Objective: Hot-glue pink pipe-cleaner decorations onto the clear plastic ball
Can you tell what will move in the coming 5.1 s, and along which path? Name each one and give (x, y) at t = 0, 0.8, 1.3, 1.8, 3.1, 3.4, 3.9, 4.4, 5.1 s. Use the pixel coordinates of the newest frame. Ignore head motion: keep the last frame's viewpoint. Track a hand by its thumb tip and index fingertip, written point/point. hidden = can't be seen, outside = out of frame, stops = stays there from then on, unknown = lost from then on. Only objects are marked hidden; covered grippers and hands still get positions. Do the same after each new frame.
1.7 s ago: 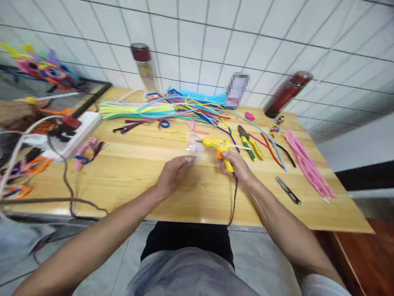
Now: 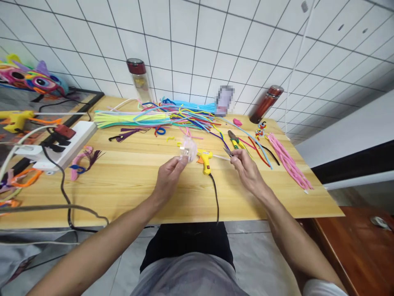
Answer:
clear plastic ball: (188, 150) (189, 151) (183, 149) (193, 153) (196, 157) (191, 152) (173, 145) (167, 144) (185, 151)
yellow hot glue gun: (205, 158) (205, 158) (205, 158) (205, 158) (205, 158) (205, 158) (205, 158) (201, 158) (207, 144)
black thread snips: (230, 153) (202, 155) (197, 167) (205, 156) (209, 154) (211, 156) (259, 171) (264, 175) (264, 175)
left hand: (187, 158)/(189, 166) (190, 163)/(194, 165) (182, 159)/(184, 159) (191, 164)/(194, 166) (195, 169)/(200, 167) (191, 164)/(196, 164) (178, 154)/(178, 150) (175, 151)/(173, 147) (187, 163)/(188, 164)
right hand: (232, 157)/(231, 156) (203, 160)/(201, 156) (194, 173)/(191, 167) (205, 159)/(203, 157) (209, 160)/(205, 156) (209, 158)/(205, 156) (257, 171)/(257, 170) (200, 162)/(209, 167) (208, 151)/(209, 156)

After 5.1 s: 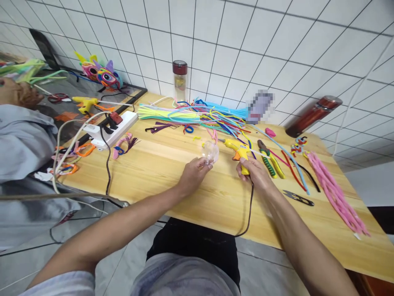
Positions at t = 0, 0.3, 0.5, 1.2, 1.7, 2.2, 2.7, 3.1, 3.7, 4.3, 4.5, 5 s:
left hand: (211, 165)/(212, 166) (213, 166)/(214, 168) (213, 167)/(213, 168) (210, 166)/(208, 170) stops
right hand: (237, 157)/(235, 163) (238, 158)/(238, 165) (239, 159)/(240, 163) (244, 161)/(246, 164) (241, 160)/(242, 166) (244, 160)/(243, 162) (243, 156)/(241, 160) (244, 157)/(241, 159) (245, 158)/(241, 159) (246, 160)/(242, 161) (246, 158)/(241, 158) (246, 159)/(242, 157)

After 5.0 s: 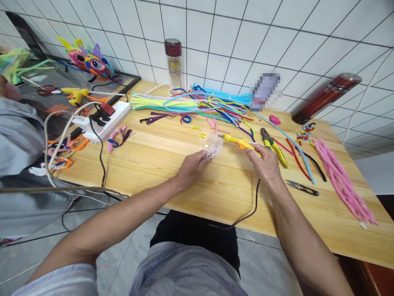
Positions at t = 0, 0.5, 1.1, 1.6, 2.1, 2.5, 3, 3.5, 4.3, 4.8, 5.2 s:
yellow hot glue gun: (241, 142) (241, 144) (242, 143) (243, 144) (244, 143) (247, 142) stops

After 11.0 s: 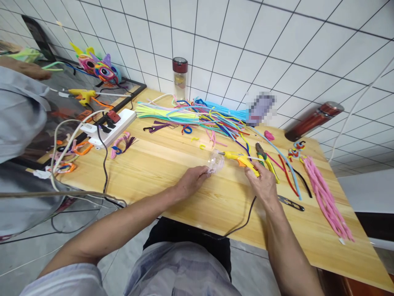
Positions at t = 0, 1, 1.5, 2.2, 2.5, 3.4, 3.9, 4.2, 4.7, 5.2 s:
yellow hot glue gun: (243, 160) (246, 157) (247, 154) (249, 149) (246, 155) (243, 158) stops
left hand: (209, 174)/(204, 179) (210, 171)/(205, 177) (207, 172)/(205, 176) (208, 176)/(210, 179) (211, 174)/(209, 178) (212, 175)/(213, 176) stops

